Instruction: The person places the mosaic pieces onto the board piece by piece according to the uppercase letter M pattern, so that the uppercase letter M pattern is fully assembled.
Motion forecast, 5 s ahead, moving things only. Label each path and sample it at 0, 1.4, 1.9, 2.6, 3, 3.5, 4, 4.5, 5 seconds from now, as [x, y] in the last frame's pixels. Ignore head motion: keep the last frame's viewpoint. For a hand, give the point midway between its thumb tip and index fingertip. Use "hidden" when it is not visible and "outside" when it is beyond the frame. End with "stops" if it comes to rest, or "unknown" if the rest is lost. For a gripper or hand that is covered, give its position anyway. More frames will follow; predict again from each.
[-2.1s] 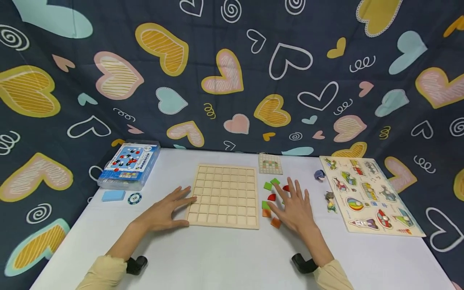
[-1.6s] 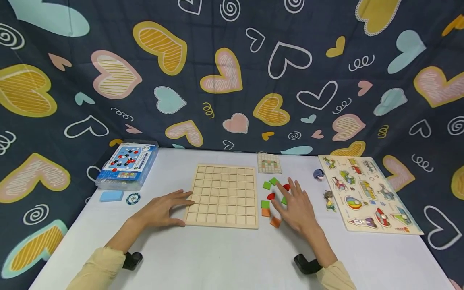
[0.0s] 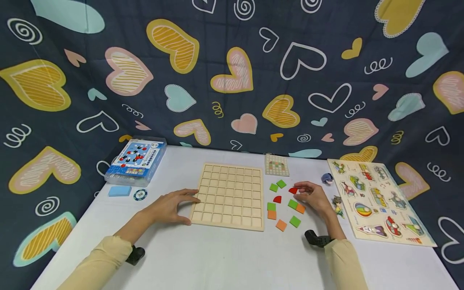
red quarter-circle mosaic piece: [293, 191] [294, 189] [289, 188] [274, 184] [257, 181] [236, 178] [223, 178] [215, 182] [214, 183]
right hand: [292, 190] [294, 188] [290, 187] [274, 183] [257, 180] [236, 177] [222, 178] [215, 182] [213, 183]

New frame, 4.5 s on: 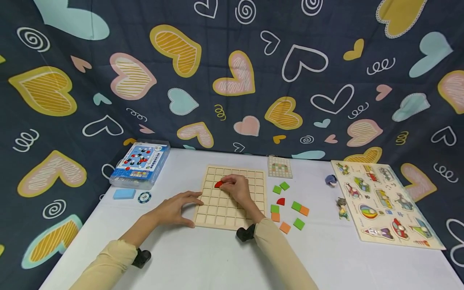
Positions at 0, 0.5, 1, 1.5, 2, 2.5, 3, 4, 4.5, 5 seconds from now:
green square mosaic piece: [284, 186] [284, 186] [284, 186] [284, 186] [284, 186] [284, 186] [285, 186] [274, 183] [257, 184] [242, 183]
right hand: [218, 184] [216, 185] [219, 184] [242, 177] [277, 178] [286, 185] [285, 186] [275, 182] [258, 184] [243, 182]

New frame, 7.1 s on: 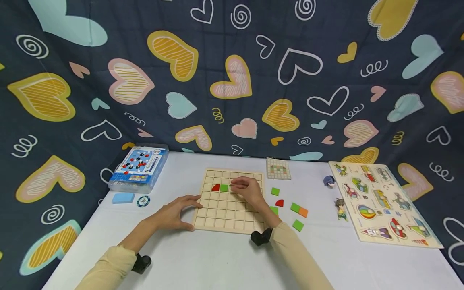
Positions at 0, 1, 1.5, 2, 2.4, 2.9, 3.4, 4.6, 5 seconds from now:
orange square mosaic piece: [303, 213] [303, 213] [303, 213] [303, 212] [304, 210] [291, 202] [272, 195] [238, 189] [234, 189]
right hand: [230, 186] [287, 188] [304, 202] [304, 214] [305, 211] [292, 203] [273, 195] [238, 188] [234, 188]

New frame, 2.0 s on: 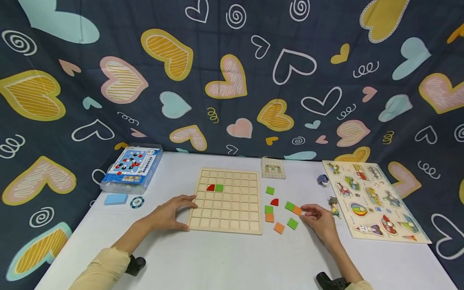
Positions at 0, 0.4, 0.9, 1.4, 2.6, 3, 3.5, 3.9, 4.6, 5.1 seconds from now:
orange square mosaic piece: [297, 211] [298, 209] [286, 201] [268, 195] [233, 188] [229, 189] stops
right hand: [299, 212] [300, 210] [287, 202] [268, 194] [233, 188] [229, 188] [233, 187] [269, 190] [289, 207] [292, 203]

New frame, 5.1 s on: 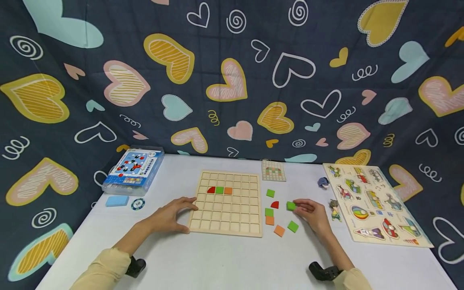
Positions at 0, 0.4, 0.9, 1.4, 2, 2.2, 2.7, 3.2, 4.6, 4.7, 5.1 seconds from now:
green square mosaic piece: [291, 206] [283, 203] [269, 197] [254, 193] [245, 192] [242, 191] [239, 191] stops
right hand: [292, 206] [284, 203] [269, 196] [254, 194] [244, 191] [242, 190] [239, 189] [238, 189] [276, 204] stops

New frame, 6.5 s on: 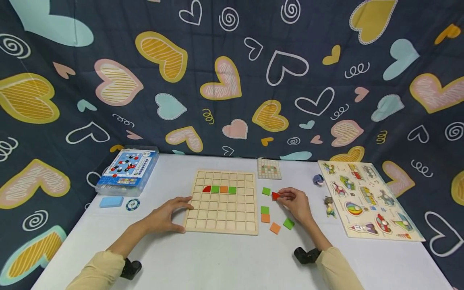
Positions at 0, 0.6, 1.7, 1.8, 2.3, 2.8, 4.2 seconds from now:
red quarter-circle mosaic piece: [276, 196] [263, 192] [240, 191] stops
green square mosaic piece: [266, 191] [266, 191] [266, 191] [266, 191] [266, 191] [266, 191] [254, 193]
right hand: [276, 196] [263, 193] [240, 190] [240, 190] [255, 192] [276, 196] [255, 193]

